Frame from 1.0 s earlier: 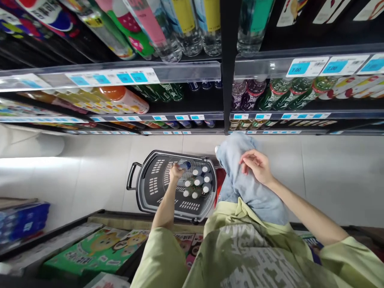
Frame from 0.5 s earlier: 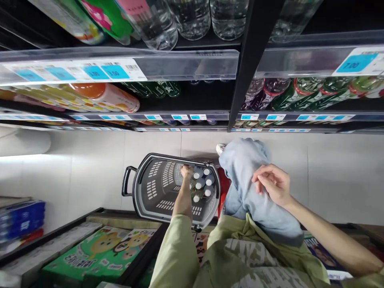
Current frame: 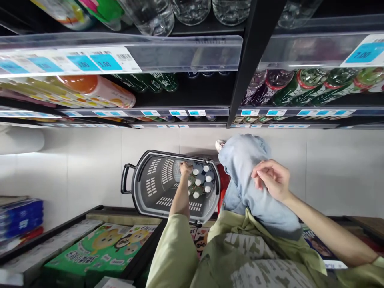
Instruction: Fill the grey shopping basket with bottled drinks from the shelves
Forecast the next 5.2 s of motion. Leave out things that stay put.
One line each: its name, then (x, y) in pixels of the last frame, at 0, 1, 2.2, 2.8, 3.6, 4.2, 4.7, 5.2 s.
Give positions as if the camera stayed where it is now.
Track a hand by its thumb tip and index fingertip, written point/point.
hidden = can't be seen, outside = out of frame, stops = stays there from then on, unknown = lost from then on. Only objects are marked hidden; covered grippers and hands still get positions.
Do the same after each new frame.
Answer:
clear bottle with pink label: (149, 12) (149, 12) (149, 12) (149, 12) outside outside (179, 35) (266, 161)
right hand: (259, 171)/(257, 173) (267, 183)/(261, 178) (269, 178)/(262, 174) (268, 179)/(263, 174) (265, 177)/(260, 173) (265, 177)/(263, 172) (264, 179)/(262, 173) (251, 188)/(258, 175)

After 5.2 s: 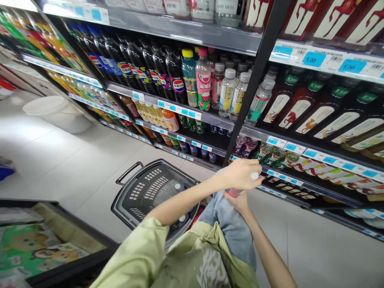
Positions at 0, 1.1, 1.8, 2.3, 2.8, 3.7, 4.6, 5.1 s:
clear bottle with pink label: (239, 186) (240, 177) (231, 178) (194, 195) (164, 194) (174, 197) stops
left hand: (261, 177)/(254, 178) (249, 159)/(247, 156) (235, 160)/(232, 156) (184, 188)/(183, 186) (165, 192)/(162, 189) (176, 196)/(177, 193) (178, 196)/(176, 193) (175, 194)/(175, 191)
right hand: (223, 191)/(230, 186) (230, 190)/(231, 187) (225, 194)/(228, 184) (211, 202)/(212, 195) (220, 191)/(219, 193) (220, 187)/(219, 190) (217, 185)/(215, 186) (214, 183)/(211, 185)

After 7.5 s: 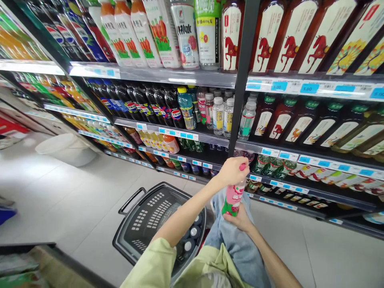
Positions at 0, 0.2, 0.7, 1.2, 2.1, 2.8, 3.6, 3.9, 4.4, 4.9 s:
pink strawberry drink bottle: (235, 193) (233, 190) (231, 188) (225, 189) (171, 205) (166, 220) (161, 233) stops
soda water bottle with yellow label: (218, 117) (218, 117) (218, 117) (218, 117) (218, 117) (218, 117) (218, 117) (218, 117) (219, 117) (208, 132)
left hand: (246, 168)/(244, 171) (244, 163)/(239, 168) (237, 161)/(231, 166) (231, 162)/(224, 168) (166, 199)/(163, 204) unknown

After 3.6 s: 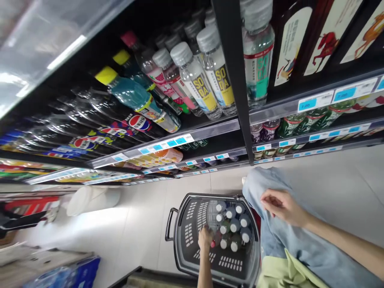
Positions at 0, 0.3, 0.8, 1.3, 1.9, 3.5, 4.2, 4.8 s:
pink strawberry drink bottle: (214, 241) (215, 249) stops
soda water bottle with yellow label: (197, 83) (197, 83) (202, 88) (200, 128) (278, 192) (278, 183) (277, 177) (267, 177)
left hand: (209, 229)/(211, 228) (197, 179)/(198, 176) (201, 63)/(195, 51) (200, 121)/(193, 129) (293, 175)/(289, 184) (270, 158)/(261, 156) (271, 155)/(262, 152) (251, 159)/(248, 158)
right hand: (260, 202)/(262, 207) (265, 204)/(265, 205) (279, 205)/(276, 204) (270, 204)/(268, 203) (269, 215)/(268, 199) (295, 184)/(274, 194) (291, 182)/(278, 180) (274, 193)/(278, 173)

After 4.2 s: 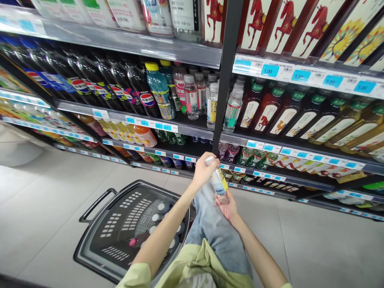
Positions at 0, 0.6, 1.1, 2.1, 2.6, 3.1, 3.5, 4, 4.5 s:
soda water bottle with yellow label: (218, 179) (212, 178) (196, 192) (136, 232) (145, 229) stops
clear bottle with pink label: (191, 97) (191, 97) (191, 97) (191, 97) (191, 97) (191, 97) (191, 97) (188, 99) (180, 117)
left hand: (219, 160)/(216, 159) (208, 161)/(207, 161) (182, 178)/(180, 184) (139, 229)/(137, 228) (146, 232)/(148, 231) unknown
right hand: (226, 189)/(220, 188) (212, 194)/(222, 184) (210, 198)/(214, 189) (209, 194)/(211, 196) (209, 188)/(209, 194) (206, 186)/(207, 192) (206, 189)/(206, 194) (207, 189)/(210, 192) (206, 191)/(209, 190)

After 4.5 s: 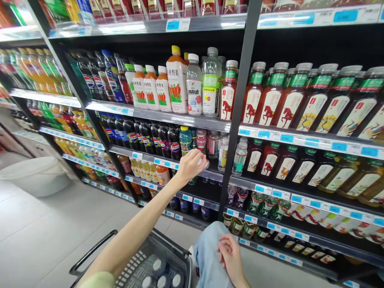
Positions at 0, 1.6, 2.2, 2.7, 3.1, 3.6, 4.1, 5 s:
clear bottle with pink label: (201, 162) (223, 218) (224, 222) (223, 220) (220, 222) (220, 225) (216, 226) (212, 234)
left hand: (204, 155)/(203, 160) (216, 208)/(231, 221) (221, 215)/(224, 212) unknown
right hand: (216, 241)/(219, 241) (217, 241)/(223, 240) (227, 240)/(220, 258) (225, 242)/(219, 250) (218, 246)/(226, 241) (223, 244)/(230, 235) (222, 245)/(227, 232) (214, 255)/(219, 237)

